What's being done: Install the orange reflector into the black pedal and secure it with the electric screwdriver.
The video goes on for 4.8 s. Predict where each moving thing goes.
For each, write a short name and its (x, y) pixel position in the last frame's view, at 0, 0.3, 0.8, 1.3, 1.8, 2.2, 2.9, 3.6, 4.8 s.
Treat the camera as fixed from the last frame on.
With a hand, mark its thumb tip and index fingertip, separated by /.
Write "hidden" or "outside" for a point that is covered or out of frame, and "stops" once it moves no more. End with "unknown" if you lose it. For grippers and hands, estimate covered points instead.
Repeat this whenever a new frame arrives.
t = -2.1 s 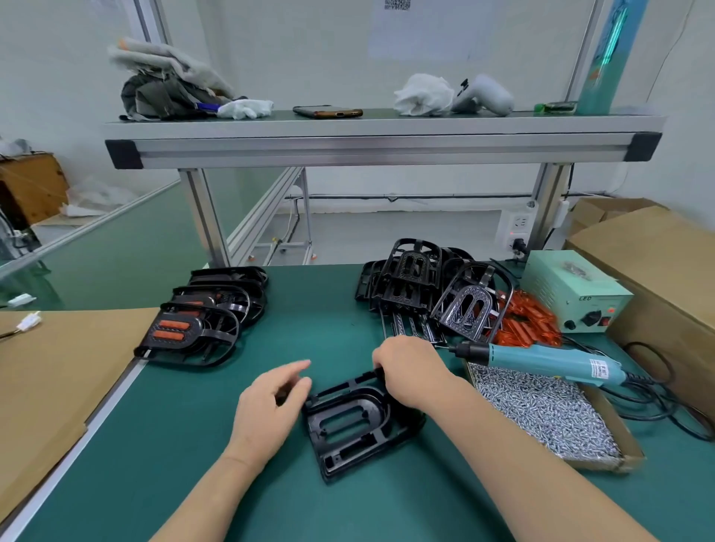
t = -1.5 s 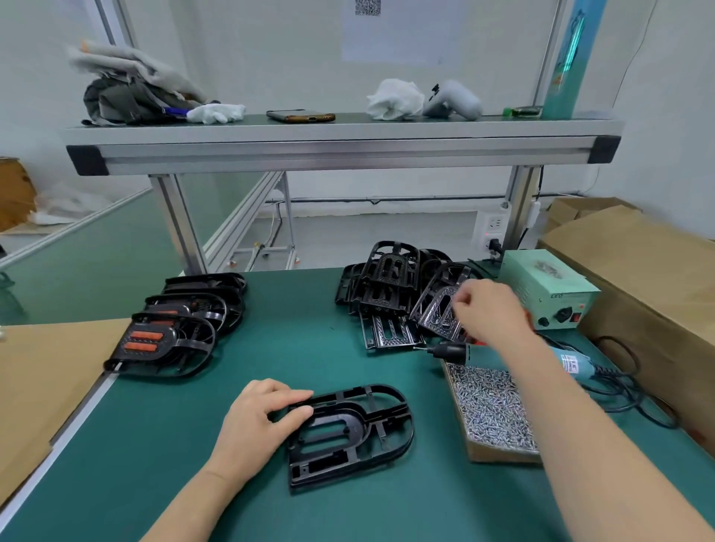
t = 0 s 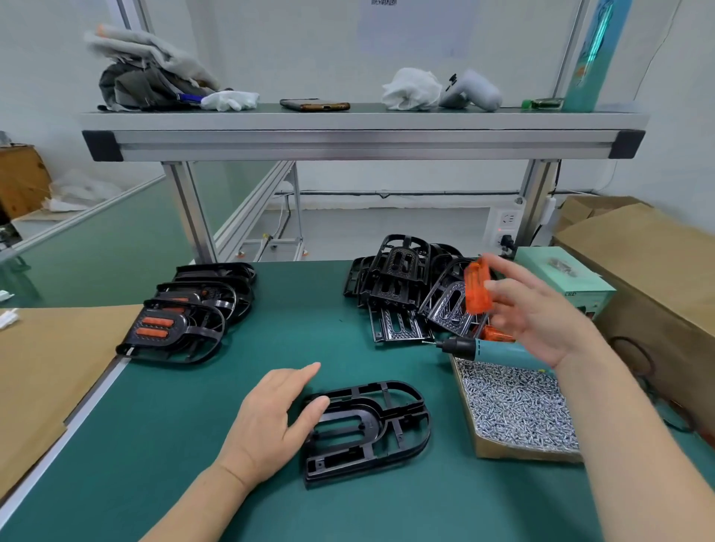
black pedal: (365, 431) (365, 431) (365, 431) (365, 431) (365, 431) (365, 431) (365, 431) (365, 431) (385, 431)
orange reflector: (478, 287) (410, 321) (343, 346) (325, 364) (325, 367) (324, 366) (357, 374) (348, 426) (364, 430)
small silver screw: hidden hidden hidden hidden hidden (430, 360) (331, 381) hidden hidden
left hand: (322, 397)/(318, 366) (320, 392)/(314, 366) (319, 388)/(306, 363) (313, 386)/(298, 352) (312, 385)/(299, 359) (311, 387)/(300, 360) (310, 394)/(310, 365) (308, 396)/(312, 392) (358, 426)/(364, 431)
right hand: (480, 287)/(477, 259) (416, 326)/(403, 292) (351, 355)/(353, 319) (336, 374)/(345, 345) (337, 377)/(344, 348) (337, 377)/(344, 347) (381, 375)/(379, 368) (369, 411)/(365, 411) (485, 398)/(491, 398)

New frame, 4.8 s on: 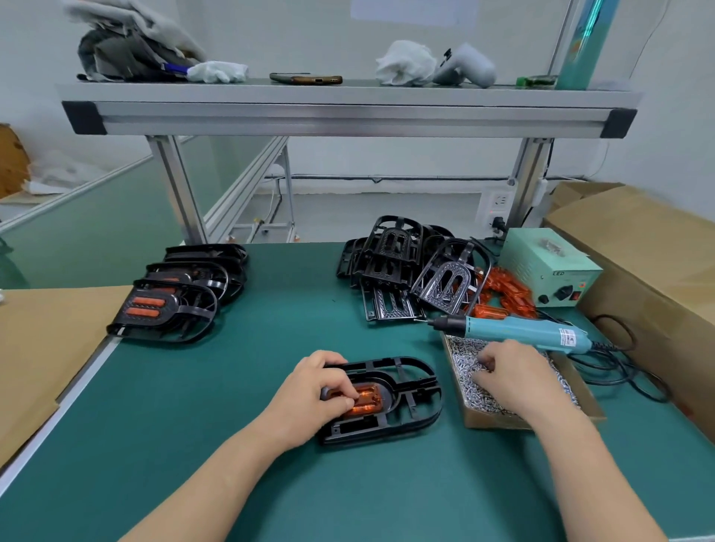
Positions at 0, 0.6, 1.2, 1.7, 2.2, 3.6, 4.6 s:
teal electric screwdriver: (513, 332) (513, 332) (513, 332) (513, 332) (512, 317) (482, 301) (453, 300)
small silver screw: hidden hidden hidden (332, 358) (320, 365) (367, 365) (352, 374)
left hand: (352, 400)/(357, 404) (358, 383)/(366, 378) (376, 357)/(371, 356) (329, 362)/(333, 366) (316, 368)/(320, 370) (367, 371)/(366, 370) (350, 378)/(349, 385)
right hand: (475, 372)/(480, 372) (481, 349)/(477, 344) (378, 350)/(384, 346) (476, 333)/(473, 336) (517, 295)/(499, 306) (456, 270)/(468, 276) (429, 273)/(440, 281)

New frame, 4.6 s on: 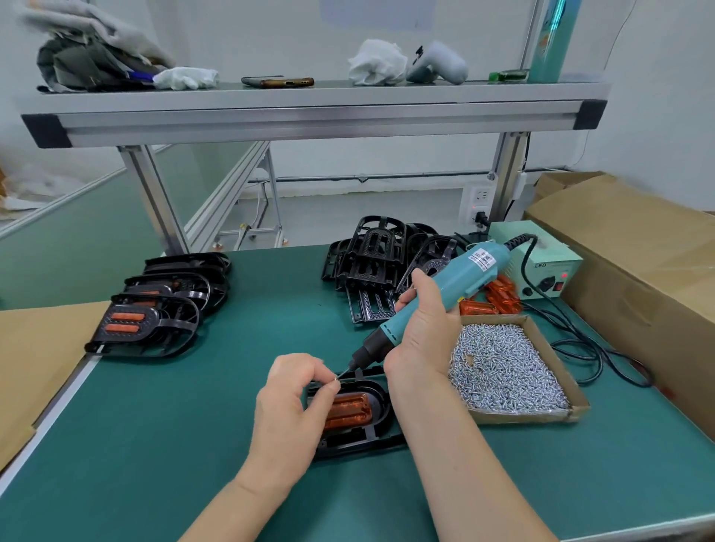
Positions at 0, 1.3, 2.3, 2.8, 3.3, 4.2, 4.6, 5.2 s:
teal electric screwdriver: (433, 300) (410, 292) (398, 294) (452, 286) (495, 310) (496, 325) stops
small silver screw: hidden hidden hidden hidden hidden hidden (451, 376) (433, 343)
left hand: (336, 383)/(334, 391) (359, 441)/(345, 375) (360, 443)/(347, 376) (360, 445)/(347, 377) (360, 446)/(348, 377) (358, 445)/(349, 376) (359, 444)/(350, 378) (344, 401)/(345, 374)
right hand: (410, 272)/(421, 280) (379, 282)/(390, 293) (363, 284)/(376, 302) (456, 256)/(447, 268) (499, 294)/(492, 301) (461, 362)/(458, 345) (453, 371)/(456, 376) (433, 344)/(431, 344)

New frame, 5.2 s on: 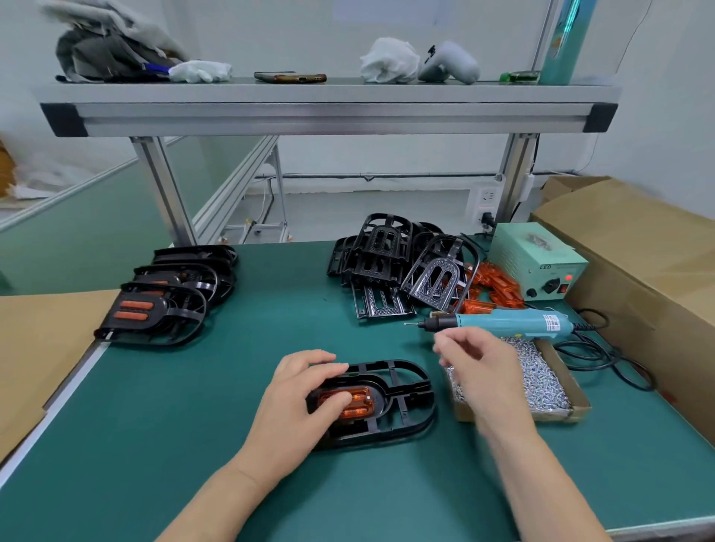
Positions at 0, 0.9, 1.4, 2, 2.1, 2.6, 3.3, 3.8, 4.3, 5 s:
teal electric screwdriver: (499, 324) (499, 324) (500, 323) (487, 301) (474, 299) (461, 290) (459, 301) (455, 301) (443, 315) (374, 297)
small silver screw: (437, 340) (329, 375) (330, 366) (344, 370) (346, 371) (345, 371) (341, 376) (342, 374) (330, 377) hidden
left hand: (347, 394)/(348, 367) (328, 374)/(320, 371) (322, 364)/(329, 368) (343, 379)/(343, 369) (345, 381)/(344, 370) (341, 378)/(344, 371) (336, 385)/(339, 376) (339, 382)/(335, 373) (338, 383)/(333, 344) (348, 451)/(294, 337)
right hand: (436, 340)/(434, 341) (461, 334)/(453, 336) (498, 299)/(494, 312) (459, 267)/(476, 270) (446, 266)/(464, 270) (428, 260)/(446, 270) (429, 268)/(447, 282) (429, 270)/(445, 280) (426, 279)/(434, 291) (342, 280)/(350, 292)

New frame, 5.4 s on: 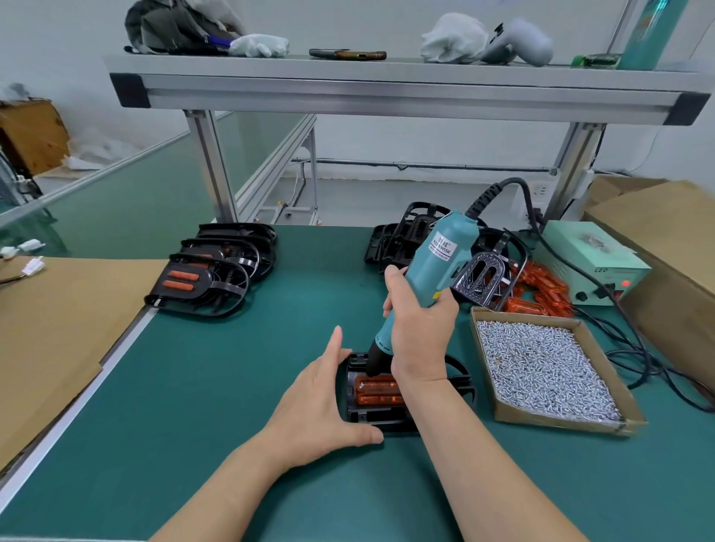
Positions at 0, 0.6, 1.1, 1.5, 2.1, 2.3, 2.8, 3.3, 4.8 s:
black pedal: (403, 393) (404, 393) (404, 394) (407, 393) (411, 392) (411, 392) (391, 377) (371, 361) (328, 321)
orange reflector: (380, 390) (380, 390) (380, 390) (380, 390) (380, 390) (380, 390) (364, 377) (347, 362) (304, 306)
teal electric screwdriver: (425, 285) (415, 285) (438, 291) (503, 285) (537, 322) (535, 323) (541, 328) stops
left hand: (384, 435)/(337, 320) (385, 433)/(337, 318) (385, 434)/(339, 321) (385, 435)/(336, 320) (384, 436)/(340, 321) (384, 436)/(339, 321) (369, 415)/(325, 319) (353, 402)/(307, 315) (294, 340)/(307, 350)
right hand: (389, 268)/(398, 281) (380, 275)/(389, 293) (407, 269)/(413, 287) (527, 255)/(502, 266) (550, 303)/(539, 310) (543, 310)/(543, 312) (523, 344)/(533, 332) (429, 341)/(433, 328) (385, 343)/(391, 300)

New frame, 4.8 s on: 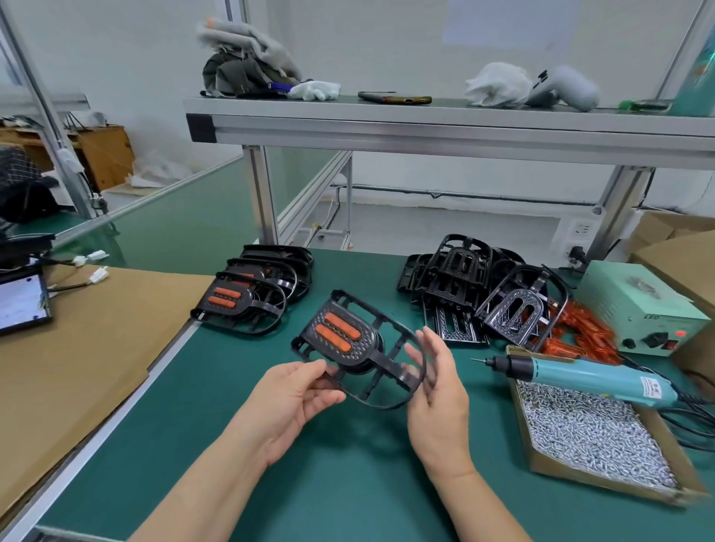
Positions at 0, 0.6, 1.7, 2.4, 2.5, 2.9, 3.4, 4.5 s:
black pedal: (361, 349) (254, 313) (231, 321) stops
orange reflector: (337, 332) (236, 310) (214, 314) stops
left hand: (326, 364)/(339, 375) (239, 339)/(248, 347) (220, 337)/(223, 364) (230, 340)/(238, 374) (234, 341)/(238, 378) (256, 349)/(256, 373) (266, 354)/(259, 383) (372, 346)/(374, 367)
right hand: (416, 376)/(424, 332) (402, 397)/(388, 372) (400, 398)/(387, 372) (397, 394)/(385, 371) (404, 393)/(390, 369) (514, 306)/(515, 285) (558, 319)/(562, 321) (525, 279)/(517, 282)

